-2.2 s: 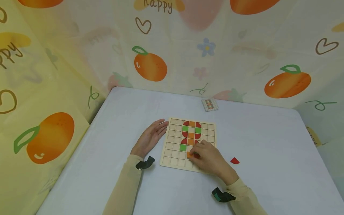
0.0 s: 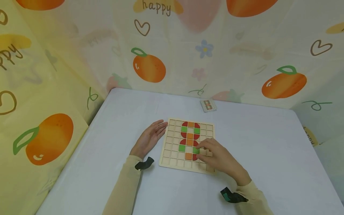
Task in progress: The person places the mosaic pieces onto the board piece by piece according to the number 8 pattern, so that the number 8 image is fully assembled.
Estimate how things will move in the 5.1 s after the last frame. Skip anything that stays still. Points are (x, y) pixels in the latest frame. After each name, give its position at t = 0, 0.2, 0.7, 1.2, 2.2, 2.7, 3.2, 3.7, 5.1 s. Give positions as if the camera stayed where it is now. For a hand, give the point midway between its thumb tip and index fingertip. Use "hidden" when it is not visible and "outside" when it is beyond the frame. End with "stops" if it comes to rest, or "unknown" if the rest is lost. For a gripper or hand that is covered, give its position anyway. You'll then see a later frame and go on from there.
red quarter-circle tile: (233, 160) (233, 160) (233, 160) (233, 160) (233, 160) (235, 160) (233, 155) (223, 150) (191, 146)
right hand: (194, 153) (200, 152) (217, 151) (226, 153) (227, 161) (227, 162) (225, 157) (218, 149) (188, 145)

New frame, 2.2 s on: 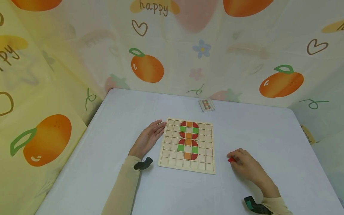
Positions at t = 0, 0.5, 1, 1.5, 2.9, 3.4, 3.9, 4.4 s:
red quarter-circle tile: (232, 159) (234, 159) (231, 155) (222, 149) (189, 145) (182, 148) (180, 151) (181, 155)
right hand: (226, 160) (226, 161) (223, 156) (216, 148) (187, 144) (180, 148) (179, 150) (177, 152)

